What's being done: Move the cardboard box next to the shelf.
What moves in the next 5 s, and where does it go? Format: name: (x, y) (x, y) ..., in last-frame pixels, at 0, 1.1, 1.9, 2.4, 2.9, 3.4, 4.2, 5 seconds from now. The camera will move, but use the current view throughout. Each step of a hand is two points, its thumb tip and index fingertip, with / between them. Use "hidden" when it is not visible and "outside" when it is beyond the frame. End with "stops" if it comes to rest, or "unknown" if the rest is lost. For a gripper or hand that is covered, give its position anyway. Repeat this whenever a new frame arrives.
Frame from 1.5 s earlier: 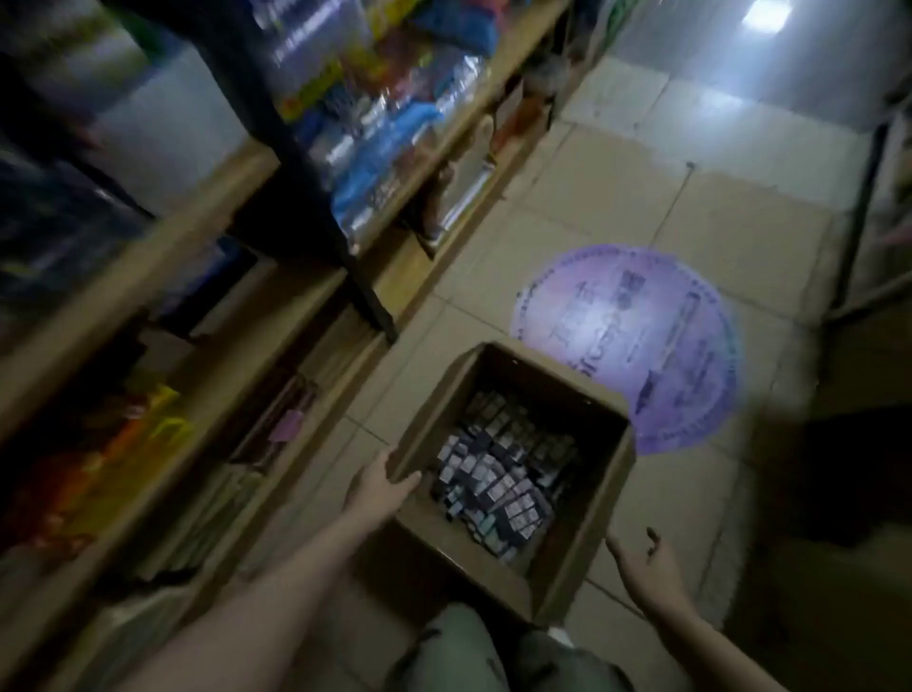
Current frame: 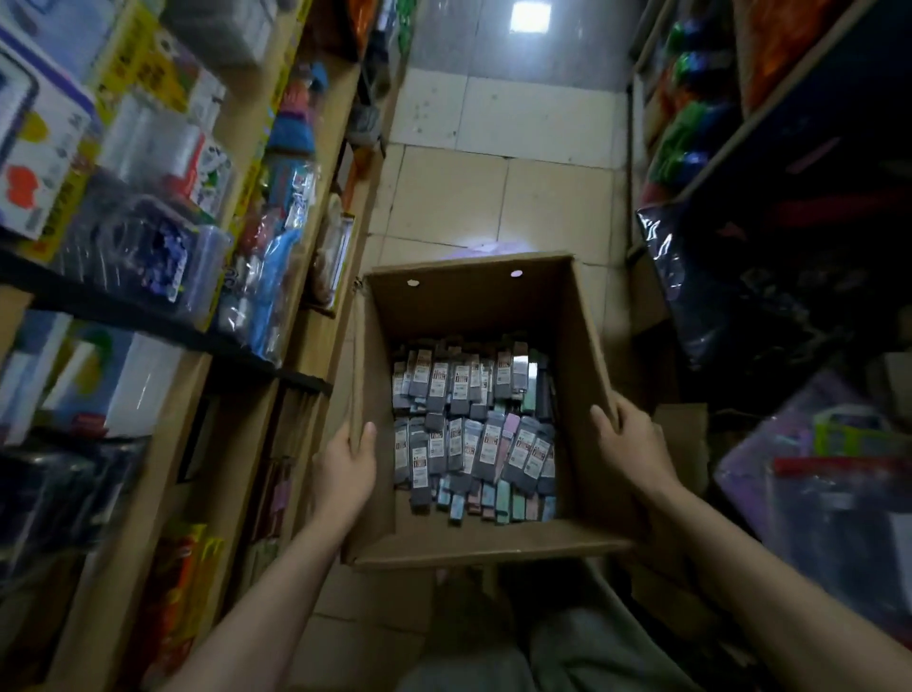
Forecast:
open cardboard box: (482, 414) outside outside outside outside outside outside outside
left hand: (372, 422)/(366, 420) outside outside outside outside outside outside outside
right hand: (594, 408)/(590, 401) outside outside outside outside outside outside outside

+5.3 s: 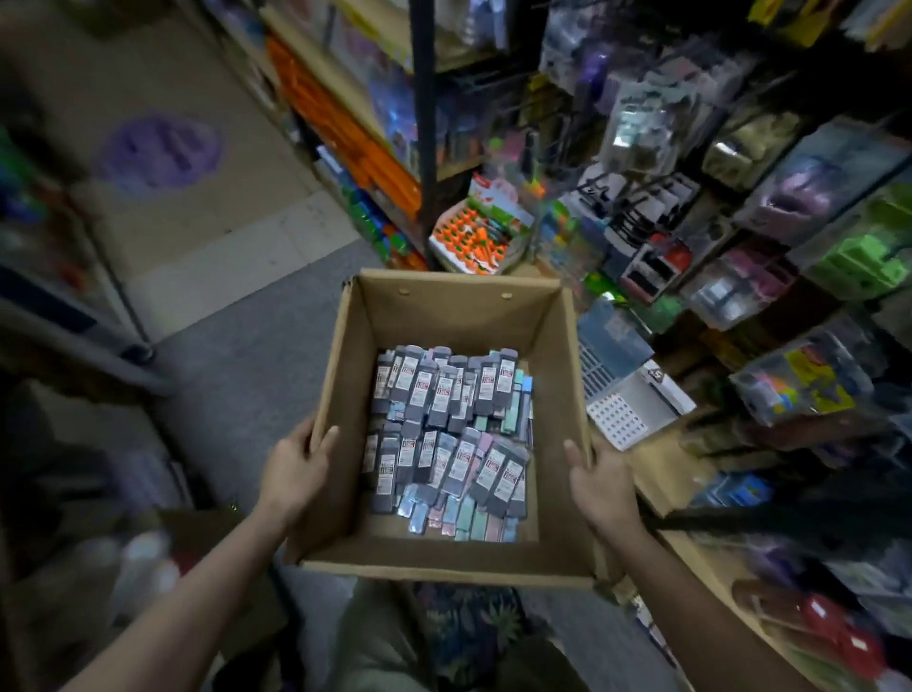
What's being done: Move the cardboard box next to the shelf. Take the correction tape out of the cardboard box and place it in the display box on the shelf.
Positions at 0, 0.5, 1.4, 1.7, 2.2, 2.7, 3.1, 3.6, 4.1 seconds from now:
open cardboard box: (450, 432) (383, 410) (428, 437) (448, 456) (450, 464) stops
gray labeled refill cases: hidden hidden hidden hidden (465, 475) (465, 475) (459, 472) (459, 459) (459, 458)
left hand: (333, 426)/(330, 417) (294, 410)/(290, 406) (375, 448)/(373, 447) (395, 463)/(392, 458) (424, 462)/(424, 456) (448, 474)/(437, 467) (439, 469)/(438, 469) (440, 447)/(449, 451) (454, 448)/(460, 446)
right hand: (567, 439)/(568, 432) (467, 412)/(472, 412) (476, 433)/(476, 427) (497, 455)/(500, 444) (481, 458)/(480, 441) (455, 475)/(464, 452) (460, 467)/(462, 456) (463, 450)/(464, 440) (462, 448)/(464, 439)

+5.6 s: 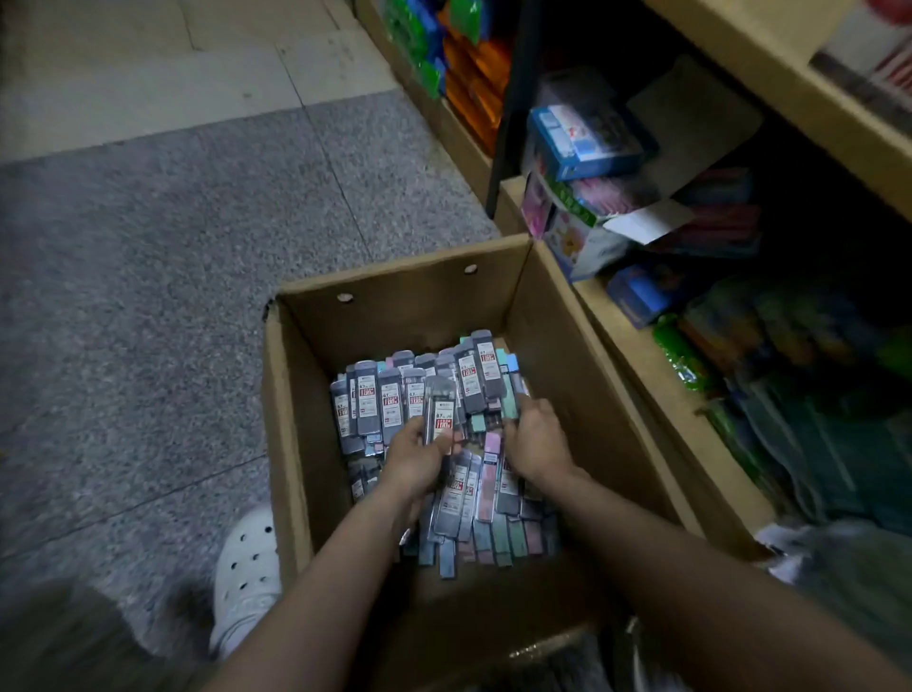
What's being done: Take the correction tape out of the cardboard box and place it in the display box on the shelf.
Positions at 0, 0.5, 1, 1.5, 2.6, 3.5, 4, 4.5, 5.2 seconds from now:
gray labeled refill cases: (440, 414) (437, 404) (513, 309) outside outside outside outside outside outside
mint green refill case: hidden (508, 407) (567, 323) outside outside outside stops
left hand: (449, 430)/(453, 421) (445, 422)/(438, 409) (525, 350)/(532, 328) outside outside outside outside outside outside
right hand: (510, 418)/(515, 394) (510, 424)/(515, 405) (517, 374)/(596, 261) outside outside outside outside outside outside

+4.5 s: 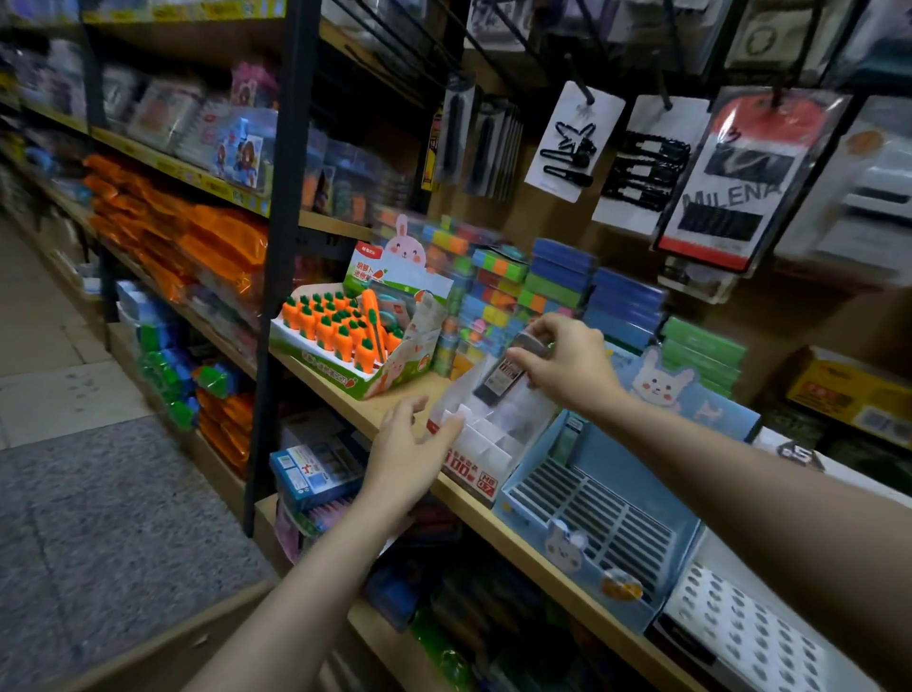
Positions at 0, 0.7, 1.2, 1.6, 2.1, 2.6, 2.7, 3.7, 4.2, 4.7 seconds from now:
gray labeled refill cases: (506, 372) (485, 392) (485, 393) (475, 397) stops
gray labeled refill case: hidden hidden hidden hidden hidden outside outside outside (363, 558) (513, 489)
pink refill case: outside outside outside outside outside outside outside outside (417, 596) (665, 449)
left hand: (459, 408)/(428, 391) (477, 418)/(447, 388) (480, 419)/(451, 393) (440, 454)/(429, 425) outside outside outside outside (361, 565)/(373, 560) (504, 491)/(507, 495)
right hand: (507, 348)/(523, 341) (478, 378)/(498, 362) (483, 363)/(498, 358) (478, 362)/(482, 353) outside outside outside outside (430, 540)/(442, 523) (666, 425)/(693, 408)

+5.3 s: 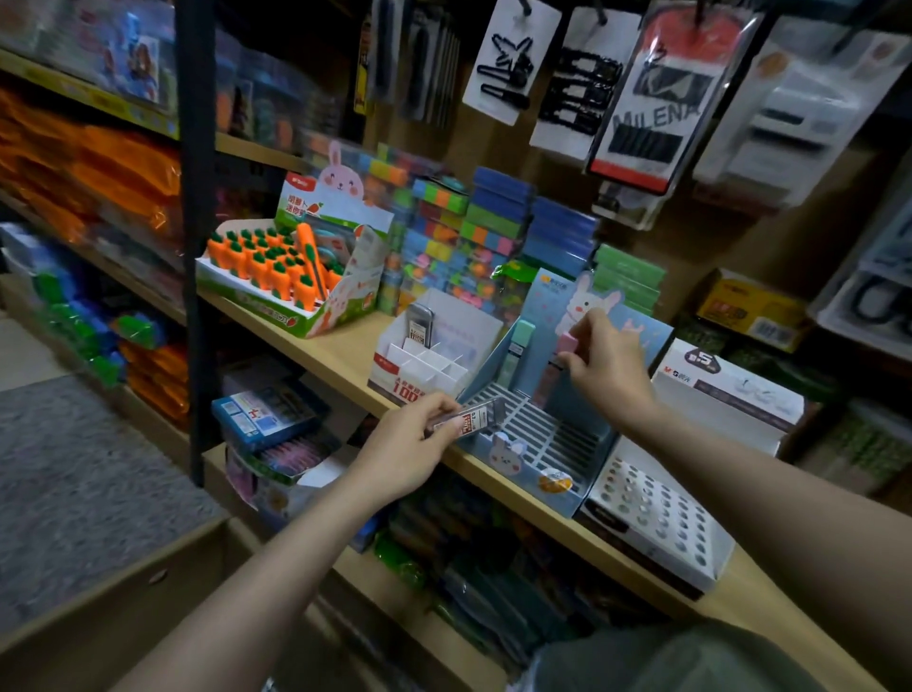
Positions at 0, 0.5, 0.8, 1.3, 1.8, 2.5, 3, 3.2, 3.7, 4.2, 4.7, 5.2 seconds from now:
gray labeled refill case: (467, 419) (464, 418) (447, 411) (444, 314) (431, 315) (423, 325) stops
pink refill case: (554, 368) (546, 369) (534, 375) stops
left hand: (463, 416)/(467, 418) (460, 412)/(466, 415) (448, 400)/(436, 398) (402, 359)/(376, 356) (413, 349)/(386, 323) (421, 342)/(390, 325) (420, 347)/(390, 332) (422, 345)/(392, 331) (286, 560)/(291, 547) outside outside (214, 680)/(223, 668)
right hand: (563, 352)/(573, 339) (546, 377)/(558, 341) (466, 377)/(458, 358) (473, 297)/(477, 279) (435, 287)/(442, 268) (421, 302)/(429, 289) (427, 304)/(438, 289) (429, 304)/(438, 287) (301, 519)/(286, 520) outside outside outside/(248, 676)

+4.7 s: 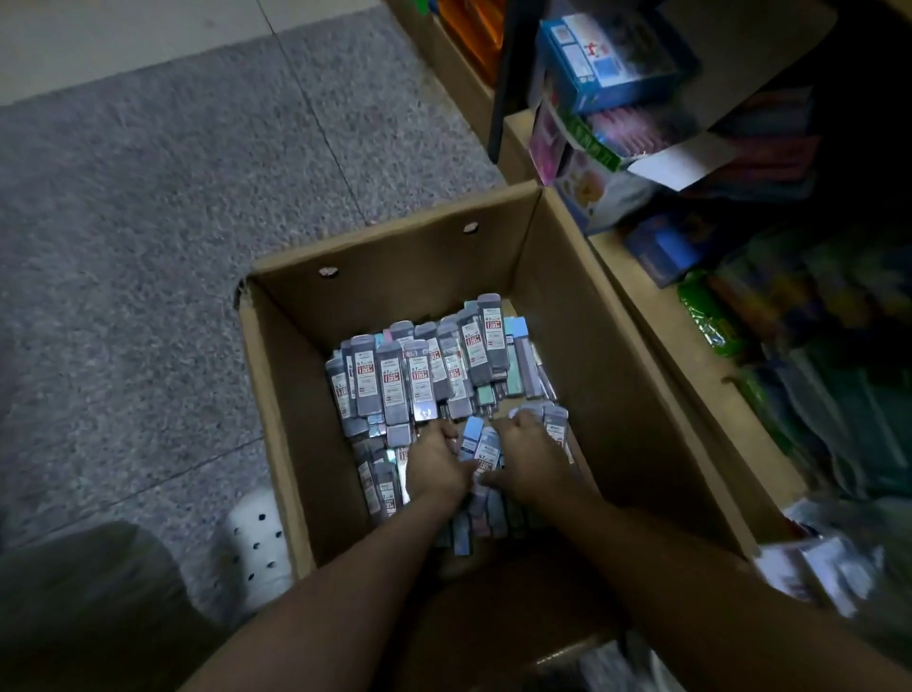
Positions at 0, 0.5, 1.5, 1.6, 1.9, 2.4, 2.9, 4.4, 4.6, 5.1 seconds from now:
gray labeled refill case: (486, 457) (523, 405) outside outside outside outside stops
light blue refill case: (467, 442) (501, 356) outside outside outside outside outside outside stops
left hand: (471, 460)/(459, 437) (514, 345)/(522, 338) outside outside outside unknown
right hand: (478, 475)/(491, 420) (535, 378)/(542, 356) unknown

